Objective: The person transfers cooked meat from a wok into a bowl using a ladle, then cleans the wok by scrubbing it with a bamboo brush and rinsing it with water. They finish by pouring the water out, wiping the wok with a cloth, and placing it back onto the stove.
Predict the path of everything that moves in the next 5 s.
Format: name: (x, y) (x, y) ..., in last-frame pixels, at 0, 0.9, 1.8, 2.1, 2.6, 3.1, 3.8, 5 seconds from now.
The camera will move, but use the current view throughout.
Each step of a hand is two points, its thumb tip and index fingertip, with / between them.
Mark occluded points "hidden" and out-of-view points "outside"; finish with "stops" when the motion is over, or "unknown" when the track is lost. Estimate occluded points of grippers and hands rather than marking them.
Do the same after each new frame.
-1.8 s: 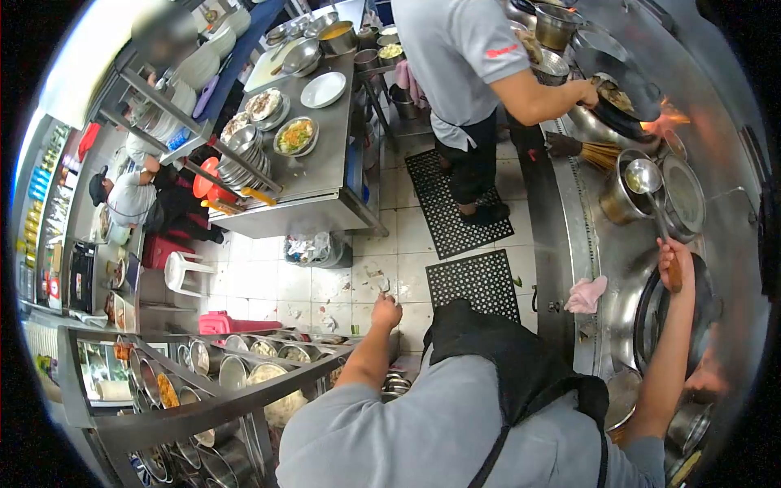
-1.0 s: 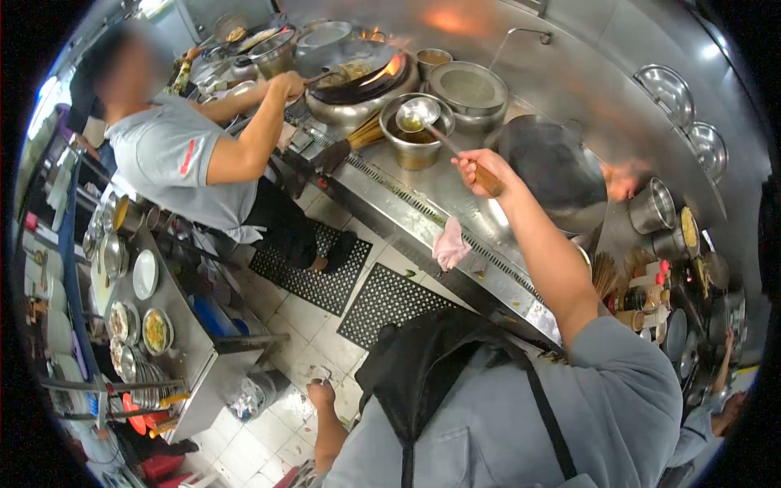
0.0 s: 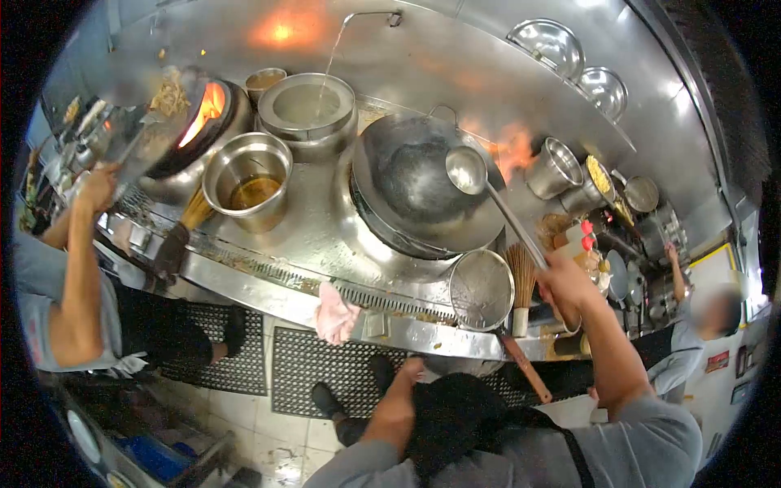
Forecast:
steel ladle with wooden handle: (506, 215) (504, 206) (513, 290) (506, 252) (479, 202) (485, 220) (488, 221) (468, 189)
left hand: (423, 359)/(418, 355) (249, 454)/(249, 457) (240, 426)/(237, 427) (287, 460)/(283, 463) (269, 441)/(270, 442) (279, 450)/(279, 452) stops
right hand: (537, 275)/(538, 275) (511, 248)/(517, 246) (513, 344)/(513, 349) (504, 297)/(505, 303) (471, 243)/(476, 248) (494, 259)/(498, 266) (496, 259)/(498, 265) (468, 219)/(469, 228)

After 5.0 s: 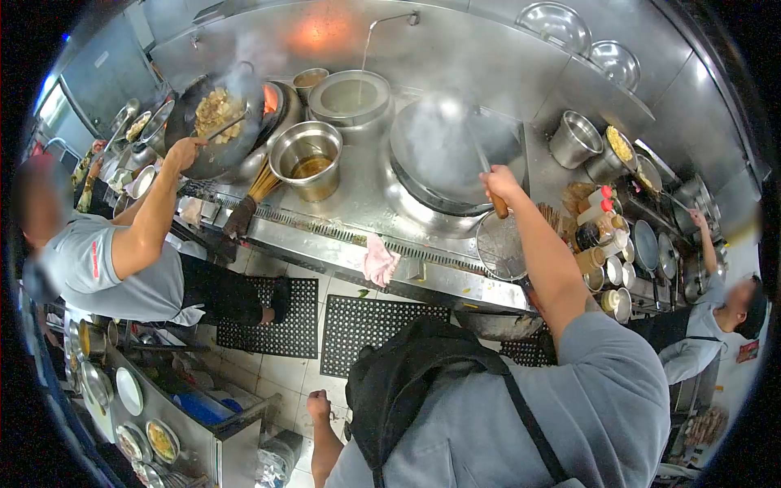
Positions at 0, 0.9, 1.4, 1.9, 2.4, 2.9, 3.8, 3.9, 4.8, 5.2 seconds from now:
steel ladle with wooden handle: (478, 150) (507, 191) (529, 171) (506, 182) (542, 184) (489, 175) (498, 189) (498, 189) (502, 200) (502, 200)
left hand: (323, 391)/(323, 393) (321, 388)/(322, 389) (316, 381)/(317, 384) (322, 381)/(322, 385) (339, 392)/(334, 393) (358, 353)/(357, 356) (470, 200)/(460, 195) (470, 198)/(459, 193) (469, 205)/(460, 202) (464, 205)/(456, 202)
right hand: (480, 174)/(482, 182) (519, 218)/(522, 223) (542, 204)/(545, 203) (517, 218)/(519, 219) (560, 215)/(567, 214) (513, 214)/(514, 203) (522, 223)/(520, 221) (521, 225)/(517, 222) (464, 308)/(463, 307) (466, 302)/(467, 298)

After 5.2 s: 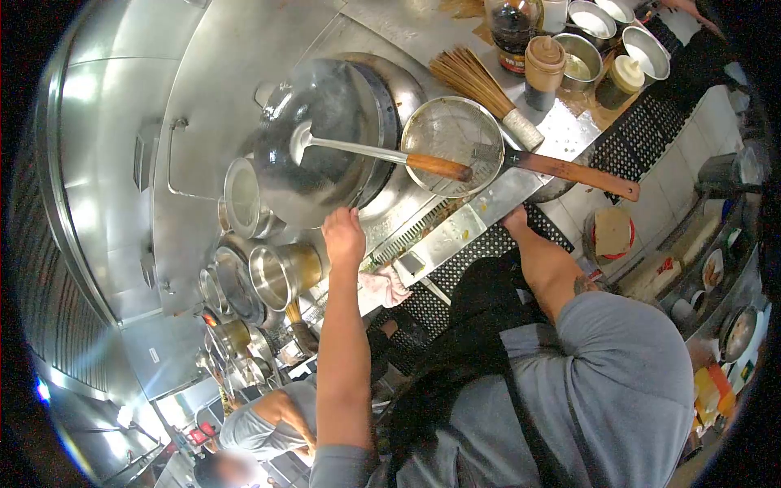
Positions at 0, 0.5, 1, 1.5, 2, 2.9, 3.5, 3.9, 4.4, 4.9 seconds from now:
steel ladle with wooden handle: (378, 152) (378, 152) (378, 152) (378, 152) (378, 152) (378, 152) (378, 152) (378, 152) (378, 152) (357, 170)
left hand: (356, 211)/(350, 214) (349, 208)/(345, 214) (346, 206)/(341, 211) (347, 205)/(343, 210) (348, 204)/(342, 210) (349, 205)/(343, 210) (350, 205)/(344, 211) (357, 211)/(345, 212) (383, 328)/(374, 325) (443, 364)/(443, 365)
right hand: (499, 202)/(498, 193) (497, 204)/(501, 196) (494, 205)/(494, 203) (498, 202)/(500, 203) (495, 203)/(500, 203) (499, 202)/(501, 202) (498, 203)/(502, 203) (495, 202)/(496, 192) (462, 250)/(459, 232) (420, 199)/(436, 188)

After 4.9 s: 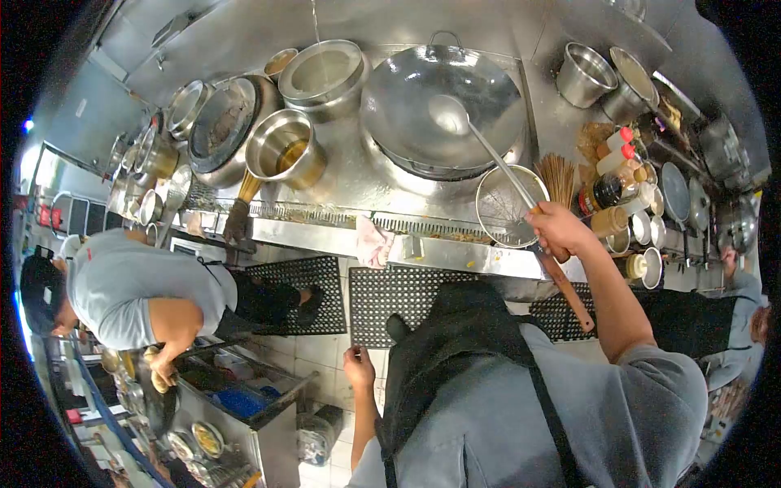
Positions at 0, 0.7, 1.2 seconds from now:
steel ladle with wooden handle: (498, 160) (462, 154) (482, 172)
left hand: (364, 348)/(360, 349) (346, 353)/(344, 354) (451, 188)/(447, 165)
right hand: (526, 216)/(535, 220) (494, 210)/(504, 189) (486, 267)/(483, 266)

